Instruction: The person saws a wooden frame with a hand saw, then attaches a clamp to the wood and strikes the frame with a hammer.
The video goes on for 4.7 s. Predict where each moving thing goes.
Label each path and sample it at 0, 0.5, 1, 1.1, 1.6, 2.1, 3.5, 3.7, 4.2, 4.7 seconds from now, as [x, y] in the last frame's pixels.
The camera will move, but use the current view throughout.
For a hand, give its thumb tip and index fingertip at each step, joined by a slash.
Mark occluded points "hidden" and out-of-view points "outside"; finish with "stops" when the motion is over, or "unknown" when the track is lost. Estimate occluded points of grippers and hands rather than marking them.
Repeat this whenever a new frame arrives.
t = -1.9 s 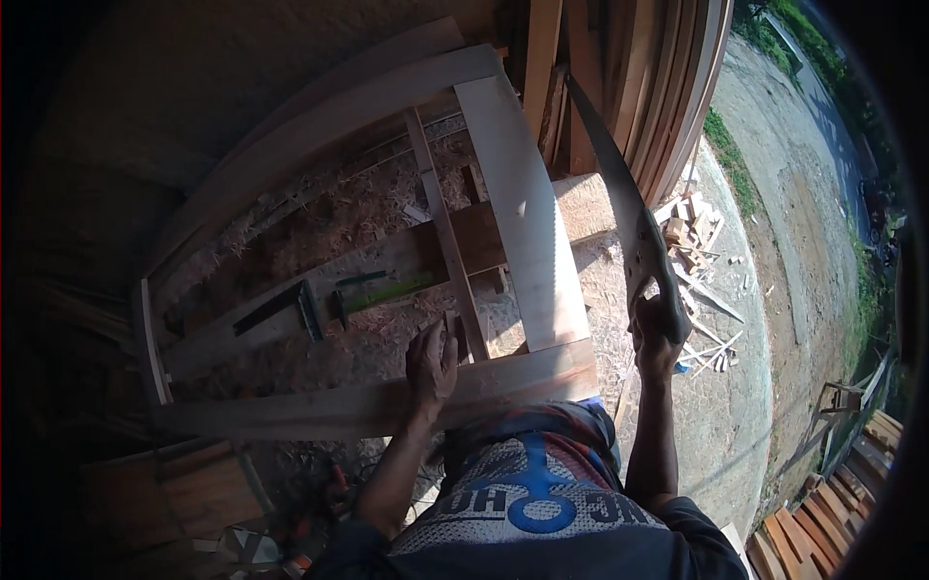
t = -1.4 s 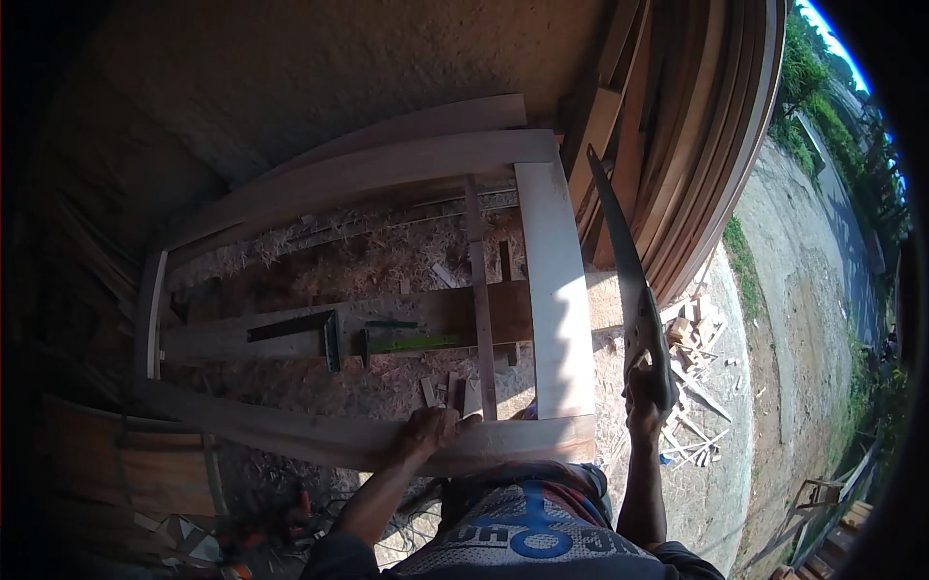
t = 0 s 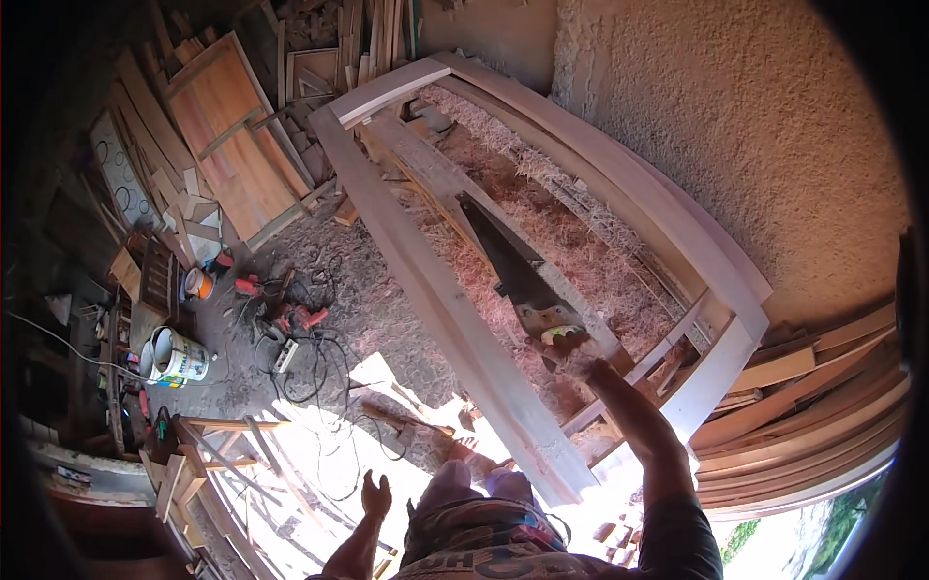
hand saw: [515, 273] [505, 252] [526, 247] [509, 245] hidden hidden [510, 257] stops
long metal bar clamp: hidden outside outside outside outside outside [252, 524] [265, 568] outside [556, 347]
left hand: [387, 477]/[371, 469] [390, 520]/[377, 523] [350, 452]/[342, 455] [345, 461]/[339, 465] [378, 551]/[383, 551] [228, 577]/outside [99, 482]/[100, 475] [59, 428]/[62, 414] unknown
right hand: [553, 355]/[530, 341] [568, 310]/[543, 295] [593, 303]/[591, 285] [582, 307]/[581, 286] [484, 304]/[485, 272] [392, 482]/[369, 479] [312, 541]/[292, 523] [320, 535]/[302, 512] [416, 509]/[447, 466] outside

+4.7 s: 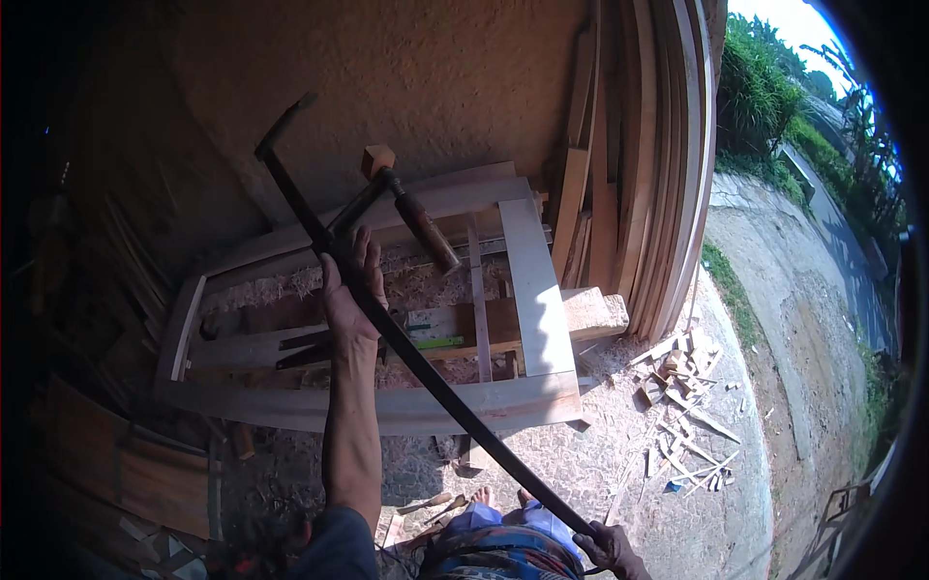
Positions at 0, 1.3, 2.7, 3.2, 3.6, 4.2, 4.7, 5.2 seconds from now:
long metal bar clamp: [406, 352] [494, 330] [485, 375] [489, 372] [493, 365] [490, 366] [490, 347] [482, 350]
left hand: [316, 253]/[351, 227] [517, 410]/[526, 417] [498, 425]/[498, 427] [502, 426]/[500, 426] [505, 434]/[516, 437] [508, 449]/[506, 463] [509, 450]/[507, 464] [499, 450]/[496, 464]
right hand: [574, 546]/[580, 539] [509, 475]/[512, 489] [572, 494]/[534, 486] [564, 494]/[557, 488] [497, 502]/[492, 509] [498, 499]/[494, 510] [500, 500]/[497, 508] [487, 499]/[486, 508]

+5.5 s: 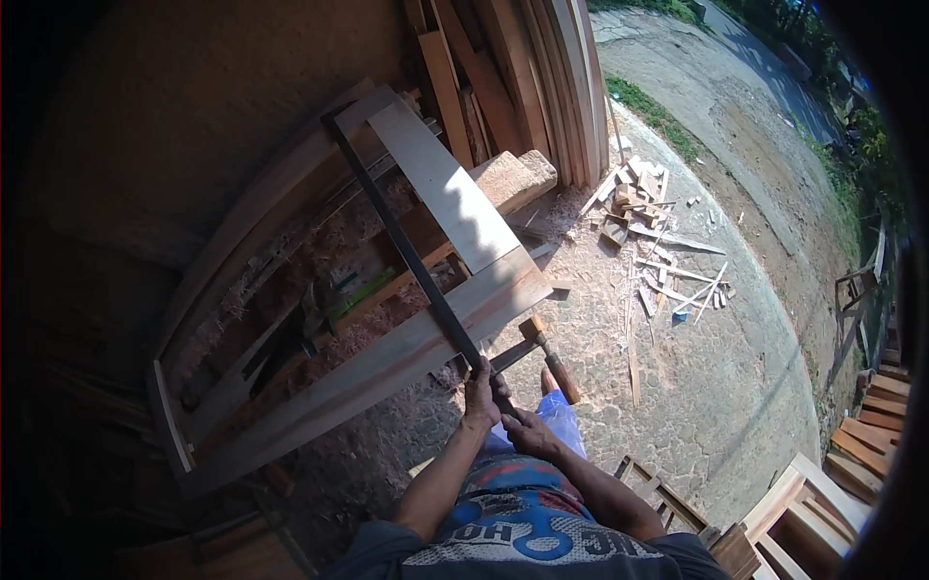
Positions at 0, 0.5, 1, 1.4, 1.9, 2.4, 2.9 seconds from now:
right hand: [502, 417]/[506, 426] [526, 409]/[530, 404] [569, 381]/[563, 380] [556, 380]/[560, 378] [512, 307]/[520, 316] [519, 309]/[524, 319] [545, 351]/[554, 334]

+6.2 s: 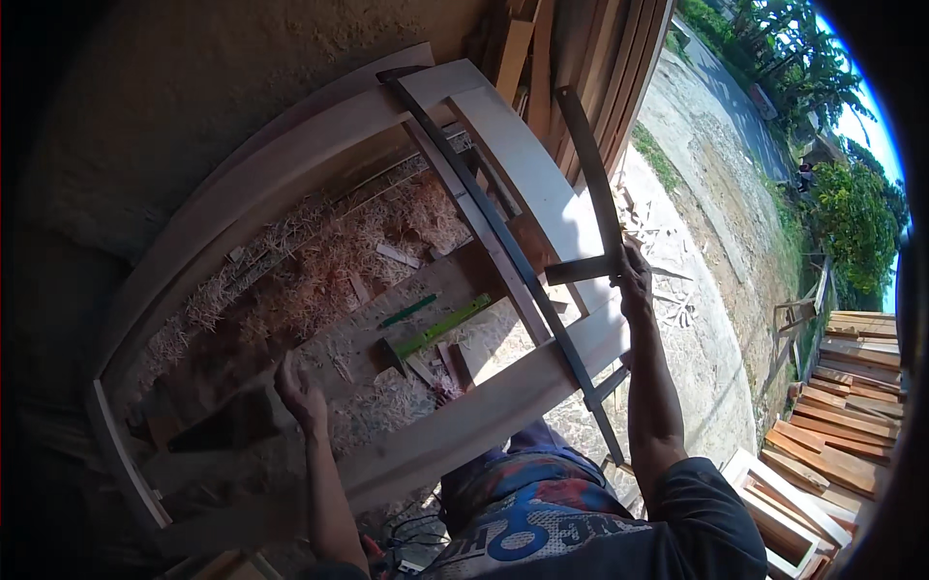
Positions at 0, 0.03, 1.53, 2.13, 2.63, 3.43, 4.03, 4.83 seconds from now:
black carpenter's square: [599, 203] [599, 201] [566, 265] [560, 249] stops
left hand: [301, 368]/[288, 354] [323, 363]/[311, 347] [551, 319]/[542, 306] [556, 317]/[550, 305] stops
right hand: [620, 246]/[609, 251] [614, 245]/[604, 251] [612, 297]/[621, 275] [608, 299]/[613, 279] stops

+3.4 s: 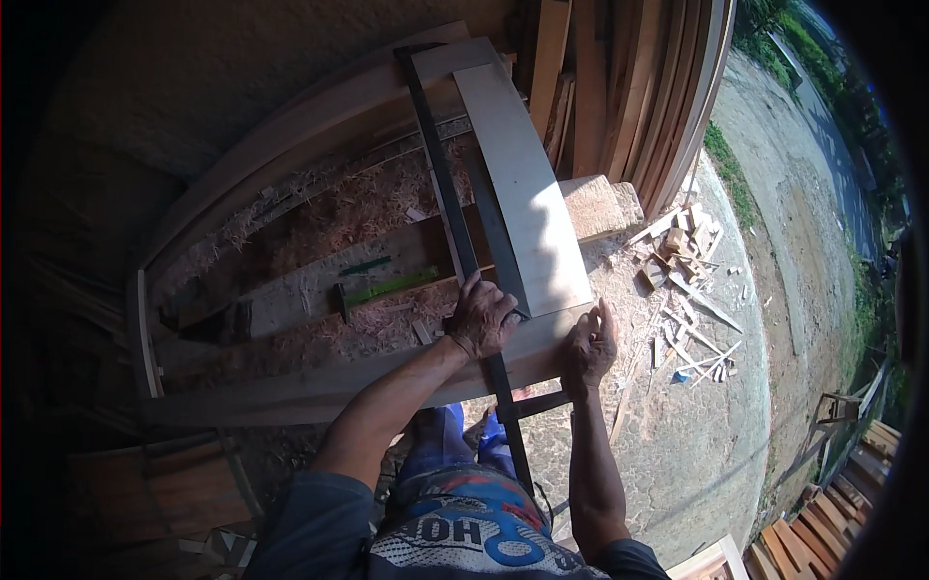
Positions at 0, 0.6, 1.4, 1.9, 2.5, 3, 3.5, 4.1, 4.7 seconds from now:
green-handled hammer: [382, 289] [382, 289] [382, 289] [368, 292] [521, 278] [626, 348] [637, 336] [631, 338] [617, 313]
right hand: [585, 320]/[600, 302] [585, 319]/[599, 301] [585, 319]/[602, 301] [397, 297]/[390, 290] [538, 331]/[540, 297] [636, 376]/[638, 355] [637, 369]/[636, 349] [632, 371]/[633, 349] [623, 344]/[622, 326]

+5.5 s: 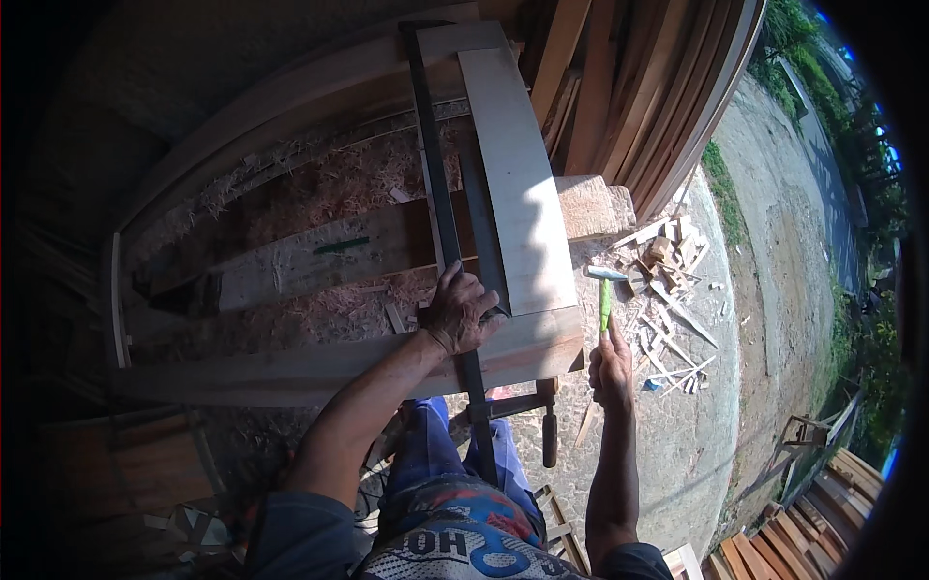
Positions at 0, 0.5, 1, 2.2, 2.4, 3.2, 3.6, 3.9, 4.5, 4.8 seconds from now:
black carpenter's square: [485, 239] [493, 216] [390, 67] [228, 267] [241, 282] stops
green-handled hammer: [604, 304] [612, 303] [552, 293] [336, 261] stops
left hand: [499, 325]/[491, 304] [516, 304]/[500, 277] [502, 167]/[474, 135] [274, 289]/[258, 275] [413, 320]/[405, 309] [535, 404]/[519, 370] [537, 405]/[523, 370] [537, 407]/[522, 374] [537, 407]/[520, 379] [542, 410]/[526, 381]
right hand: [604, 336]/[607, 315] [606, 335]/[612, 314] [550, 339]/[563, 307] [512, 386]/[532, 360] [537, 423]/[568, 406] [520, 412]/[525, 399] [527, 413]/[535, 402] [520, 416]/[527, 402] [508, 423]/[512, 410] [519, 422]/[535, 406]

